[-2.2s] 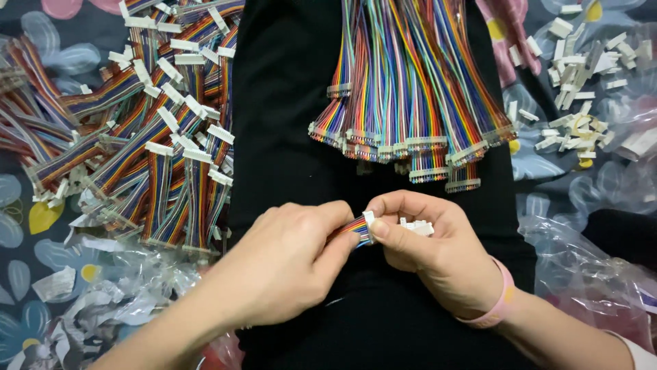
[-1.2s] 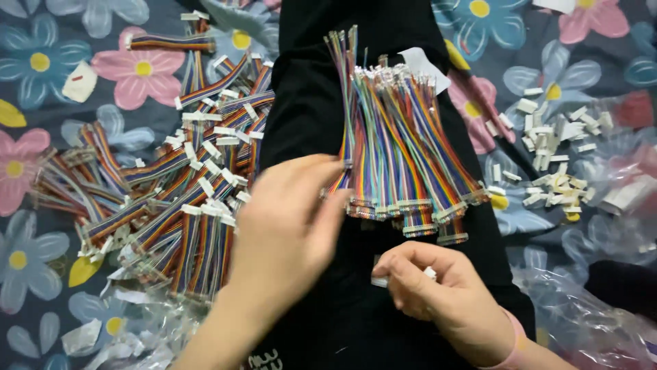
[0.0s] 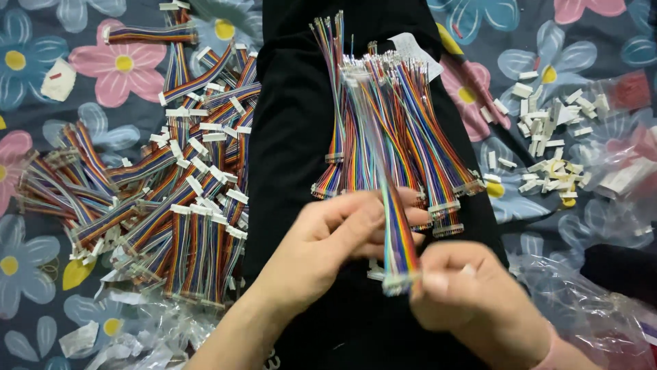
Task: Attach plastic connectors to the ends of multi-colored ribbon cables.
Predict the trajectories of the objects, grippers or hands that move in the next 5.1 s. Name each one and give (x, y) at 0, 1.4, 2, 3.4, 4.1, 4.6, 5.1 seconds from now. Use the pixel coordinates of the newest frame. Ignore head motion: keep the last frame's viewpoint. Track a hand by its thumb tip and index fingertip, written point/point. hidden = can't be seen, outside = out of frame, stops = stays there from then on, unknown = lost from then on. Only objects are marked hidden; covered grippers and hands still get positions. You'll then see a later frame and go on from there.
rainbow ribbon cable: (388, 190) (309, 177) (314, 185) (308, 193) (322, 196) (323, 193) (344, 199)
handful of white plastic connectors: (467, 271) hidden hidden hidden (424, 257) (426, 288) (414, 295)
left hand: (379, 209)/(415, 204) (356, 221)/(352, 203) (352, 216)/(350, 207) (347, 229)/(348, 215) (358, 228)/(361, 211) (359, 231)/(356, 225) (378, 235)/(369, 238)
right hand: (429, 280)/(428, 298) (491, 311)/(461, 292) (461, 306)/(443, 293) (363, 293)/(391, 290) (389, 285)/(393, 282) (381, 290)/(389, 303) (377, 283)/(371, 314)

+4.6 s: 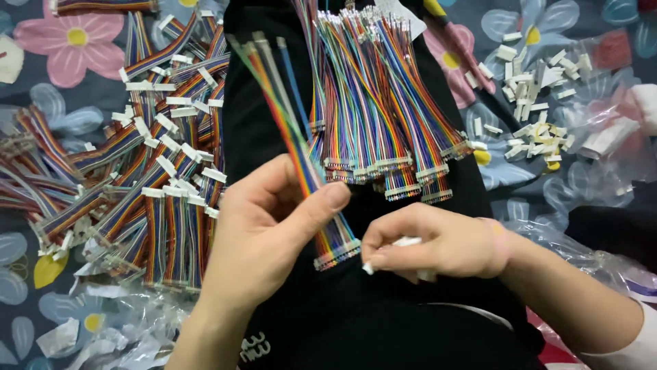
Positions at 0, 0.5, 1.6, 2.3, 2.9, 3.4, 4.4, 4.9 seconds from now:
rainbow ribbon cable: (300, 156) (324, 162) (317, 189) (305, 208) (333, 283) (332, 285) (335, 273) (318, 283)
handful of white plastic connectors: (415, 255) (403, 260) (400, 257) (394, 268) (439, 234) (432, 240) (429, 241) (418, 257)
left hand: (341, 195)/(338, 190) (361, 197)/(353, 203) (333, 193)/(348, 177) (270, 152)/(298, 147) (384, 248)/(381, 272) (382, 251)/(386, 262) (375, 238)/(383, 245) (369, 268)/(382, 273)
right hand: (369, 260)/(378, 273) (363, 250)/(360, 284) (353, 268)/(342, 272) (351, 280)/(336, 284) (379, 214)/(377, 237) (381, 215)/(367, 228) (386, 204)/(364, 215) (379, 228)/(358, 225)

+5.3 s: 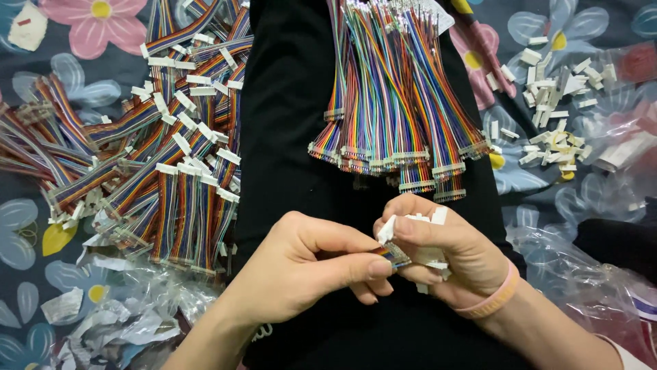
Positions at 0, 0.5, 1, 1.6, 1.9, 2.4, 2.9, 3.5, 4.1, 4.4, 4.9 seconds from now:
rainbow ribbon cable: (334, 273) (317, 282) (311, 281) (310, 280) (306, 278) (304, 279) (301, 281) (305, 275) (308, 272) (310, 267) (308, 254)
handful of white plastic connectors: (429, 247) (433, 246) (433, 248) (431, 248) (427, 248) (421, 247) (418, 245) (413, 241) (407, 247) (403, 240) (405, 236)
white plastic connector: (387, 230) (389, 238) (387, 252) (385, 251) (381, 250) (376, 251) (373, 250) (369, 249) (365, 248) (365, 242) (365, 233)
left hand: (384, 268)/(395, 270) (376, 272)/(377, 285) (371, 274)/(367, 285) (371, 274)/(364, 287) (367, 267)/(359, 282) (367, 270)/(353, 287) (364, 268)/(355, 283) (368, 264)/(351, 283) (352, 256)/(337, 291) (357, 251)/(337, 282) (354, 248)/(325, 267)
right hand: (396, 224)/(391, 219) (397, 249)/(386, 245) (395, 256)/(379, 247) (392, 255)/(379, 248) (384, 252)/(375, 247) (384, 251)/(375, 248) (378, 254)/(373, 251) (374, 252)/(373, 249) (366, 253)/(366, 250) (366, 244)/(366, 243) (368, 238)/(366, 233)

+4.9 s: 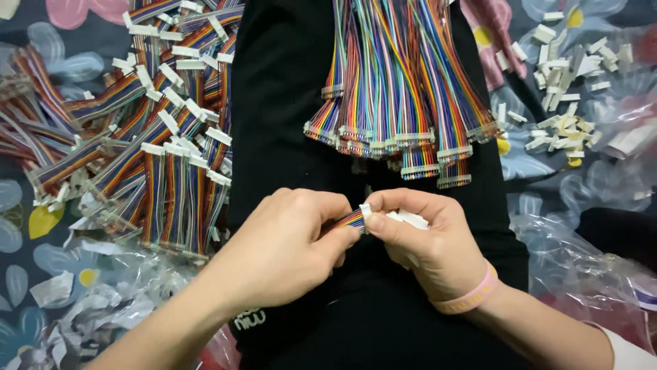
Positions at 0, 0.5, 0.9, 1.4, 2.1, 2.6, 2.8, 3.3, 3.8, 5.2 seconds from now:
rainbow ribbon cable: (306, 236) (285, 220) (282, 216) (294, 220) (314, 228) (197, 168) (176, 164) (115, 153) stops
handful of white plastic connectors: (409, 220) (418, 231) (423, 236) (422, 233) (415, 221) (425, 233) (413, 227) (421, 238) (447, 219) (434, 252)
white plastic connector: (366, 216) (374, 204) (376, 203) (376, 204) (371, 212) (235, 121) (216, 118) (161, 110) stops
left hand: (355, 231)/(324, 250) (353, 229)/(343, 211) (354, 233)/(351, 230) (359, 220)/(353, 222) (342, 225)/(330, 232) (220, 154)/(223, 167) (277, 141)/(259, 107) (429, 120)/(403, 104) (434, 112)/(394, 88) (378, 166)/(373, 176)
right hand: (369, 221)/(368, 216) (375, 207)/(372, 203) (377, 202)/(377, 202) (377, 205)/(379, 206) (375, 214)/(372, 210) (384, 198)/(379, 202) (402, 165)/(372, 202) (386, 192)/(387, 224) (429, 163)/(401, 178) (424, 207)/(348, 234)

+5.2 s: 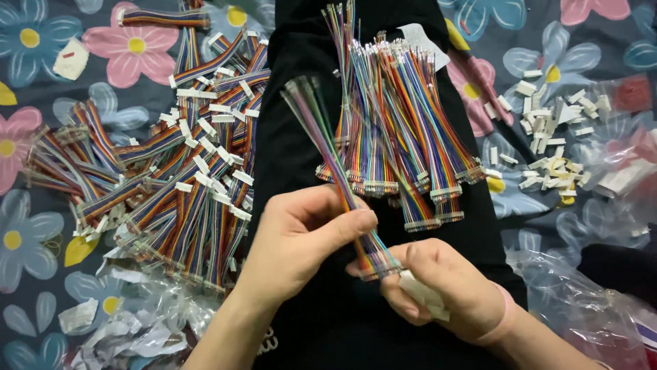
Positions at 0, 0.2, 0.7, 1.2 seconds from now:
rainbow ribbon cable: (341, 183) (360, 200) (388, 177) (342, 186)
handful of white plastic connectors: (423, 294) (425, 280) (437, 288) (427, 270)
left hand: (372, 220)/(368, 227) (369, 195)/(384, 180) (401, 254)/(423, 230) (365, 198)/(379, 185)
right hand: (411, 254)/(350, 276) (382, 288)/(365, 293) (395, 257)/(418, 286) (385, 268)/(376, 274)

